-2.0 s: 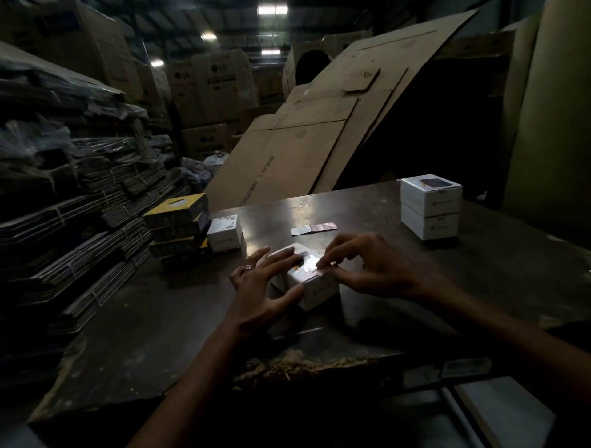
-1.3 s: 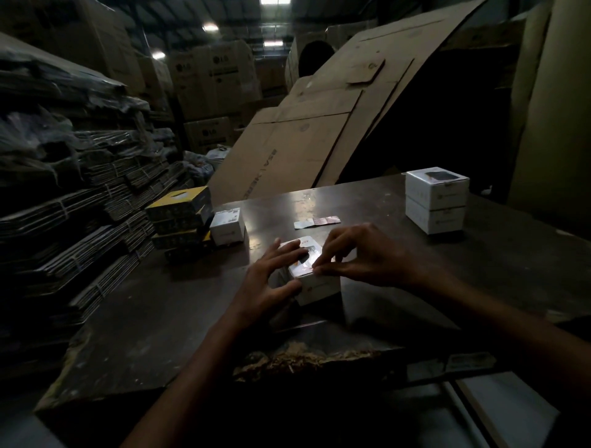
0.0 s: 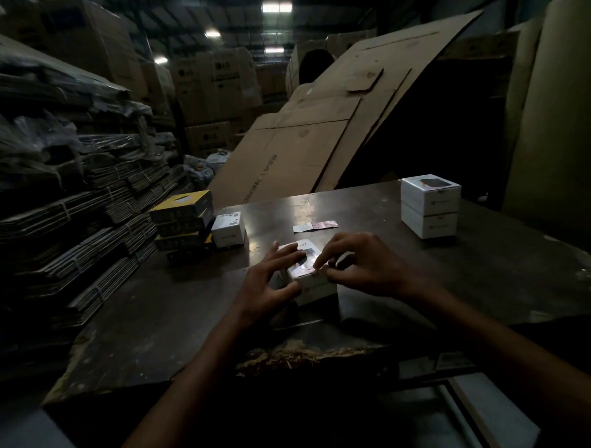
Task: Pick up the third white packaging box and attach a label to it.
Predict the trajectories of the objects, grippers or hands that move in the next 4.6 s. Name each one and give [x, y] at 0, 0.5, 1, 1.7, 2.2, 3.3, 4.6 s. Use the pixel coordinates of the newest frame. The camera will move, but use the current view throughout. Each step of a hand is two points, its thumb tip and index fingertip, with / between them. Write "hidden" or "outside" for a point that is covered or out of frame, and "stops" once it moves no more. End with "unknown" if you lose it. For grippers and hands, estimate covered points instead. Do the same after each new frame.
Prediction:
white product box: [307, 272] [302, 268] [306, 265] [303, 259] [305, 255] [301, 270] [304, 276]
left hand: [301, 285]/[304, 251] [285, 270]/[297, 253] [301, 281]/[297, 256] [284, 278]/[287, 246] [302, 287]/[286, 240] [296, 262]/[281, 224] [296, 263]/[290, 230]
right hand: [325, 270]/[316, 264] [322, 270]/[316, 258] [330, 271]/[317, 244] [317, 281]/[321, 238] [309, 260]/[323, 226] [311, 248]/[308, 237] [301, 230]/[297, 231]

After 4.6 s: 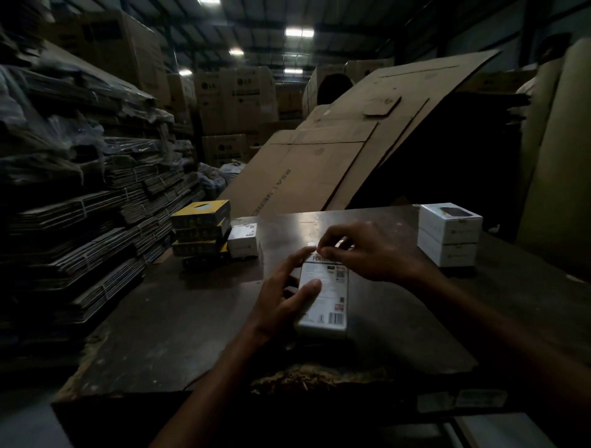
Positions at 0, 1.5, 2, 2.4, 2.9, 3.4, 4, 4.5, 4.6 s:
left hand: [317, 281]/[312, 248] [320, 283]/[305, 244] [318, 281]/[328, 261] [318, 281]/[329, 259] [319, 280]/[330, 261] [318, 282]/[306, 253] stops
right hand: [324, 249]/[319, 249] [322, 247]/[319, 251] [320, 251]/[321, 249] [318, 246]/[318, 251] [312, 234]/[311, 236] [330, 245]/[324, 234] [323, 250]/[323, 253] stops

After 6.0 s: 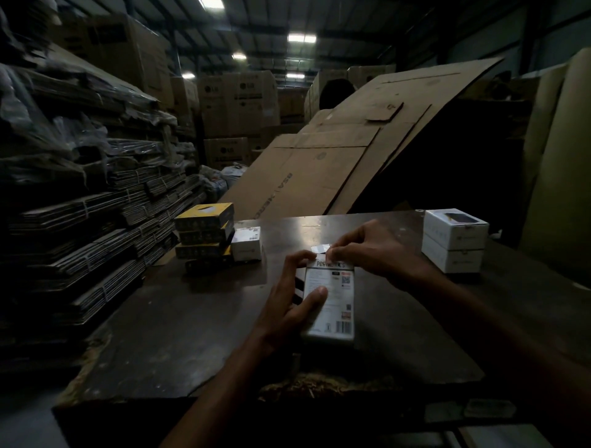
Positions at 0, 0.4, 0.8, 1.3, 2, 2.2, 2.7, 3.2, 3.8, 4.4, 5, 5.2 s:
white product box: [329, 300] [329, 299] [329, 300] [329, 301] [330, 301] [330, 301] [330, 300] [329, 299] [363, 295] [366, 285] [383, 279] [379, 281]
left hand: [325, 286]/[315, 258] [325, 286]/[315, 257] [324, 287]/[313, 258] [327, 286]/[320, 257] [328, 288]/[319, 262] [329, 289]/[313, 261] [330, 290]/[312, 261] [330, 290]/[308, 259] [349, 308]/[338, 270] [359, 318]/[353, 284] [380, 310]/[358, 253] [393, 323]/[364, 251]
right hand: [330, 254]/[330, 257] [327, 258]/[327, 254] [332, 247]/[334, 240] [335, 262]/[328, 255] [325, 258]/[323, 257] [330, 261]/[323, 256] [326, 258]/[325, 258] [340, 265]/[340, 269] [380, 316]/[386, 286] [388, 316]/[381, 286] [398, 320]/[409, 272] [404, 306]/[407, 271]

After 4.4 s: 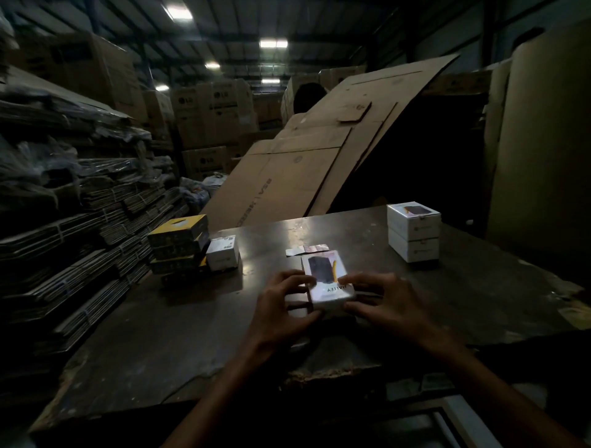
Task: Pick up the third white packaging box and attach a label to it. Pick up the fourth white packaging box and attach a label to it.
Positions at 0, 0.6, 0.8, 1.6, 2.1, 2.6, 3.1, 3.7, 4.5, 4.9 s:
white product box: [327, 282] [339, 275] [336, 277] [347, 294] [361, 271] [380, 253] [383, 251] stops
left hand: [323, 313]/[316, 282] [339, 304]/[317, 252] [352, 314]/[322, 250] [327, 290]/[326, 269] [355, 285]/[357, 265] [371, 265]/[376, 248] [373, 264]/[379, 244] [341, 262]/[348, 250] [233, 281]/[215, 253] [231, 275]/[210, 248]
right hand: [348, 308]/[340, 281] [355, 310]/[363, 265] [361, 298]/[362, 265] [361, 290]/[358, 278] [381, 280]/[374, 263] [397, 257]/[392, 252] [402, 261]/[397, 252] [369, 264]/[365, 248] [235, 272]/[237, 251] [229, 273]/[226, 240]

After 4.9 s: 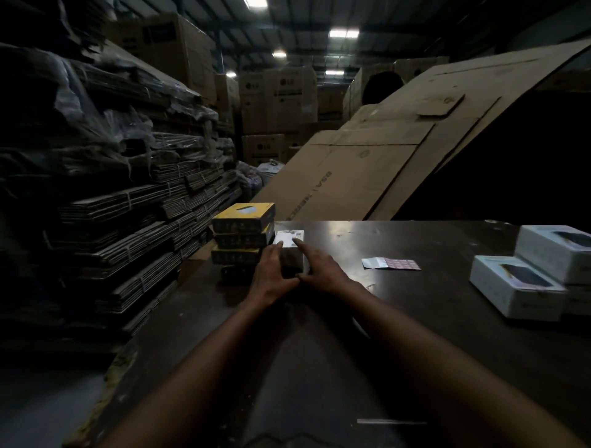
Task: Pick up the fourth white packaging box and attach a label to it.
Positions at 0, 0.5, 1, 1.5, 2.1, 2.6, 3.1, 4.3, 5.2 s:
white product box: [290, 249] [296, 245] [338, 271] [403, 300] [407, 316] [403, 338] [404, 336] [369, 296] [377, 307]
left hand: [299, 281]/[279, 244] [299, 276]/[278, 243] [327, 282]/[316, 264] [398, 323]/[377, 283] [404, 338]/[396, 268] [413, 314]/[414, 278] [407, 311]/[394, 276] [371, 264]/[370, 236] [401, 331]/[396, 287]
right hand: [297, 277]/[297, 237] [305, 288]/[302, 257] [355, 302]/[367, 279] [434, 308]/[450, 296] [440, 336]/[455, 301] [452, 315]/[468, 283] [424, 304]/[419, 290] [419, 271]/[414, 270] [420, 294]/[415, 291]

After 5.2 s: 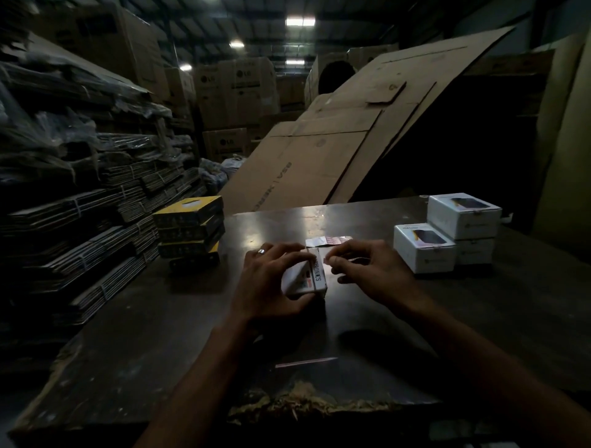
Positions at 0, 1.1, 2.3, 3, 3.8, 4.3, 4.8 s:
white product box: [304, 277] [305, 276] [307, 277] [304, 267] [304, 271] [306, 271] [304, 263]
left hand: [317, 293]/[314, 257] [319, 293]/[314, 259] [322, 293]/[314, 252] [318, 284]/[307, 243] [316, 287]/[313, 244] [318, 287]/[313, 246] [315, 263]/[301, 230]
right hand: [332, 260]/[329, 258] [329, 266]/[329, 240] [324, 266]/[331, 245] [331, 247]/[325, 255] [330, 258]/[324, 260] [325, 256]/[323, 262] [341, 232]/[331, 241]

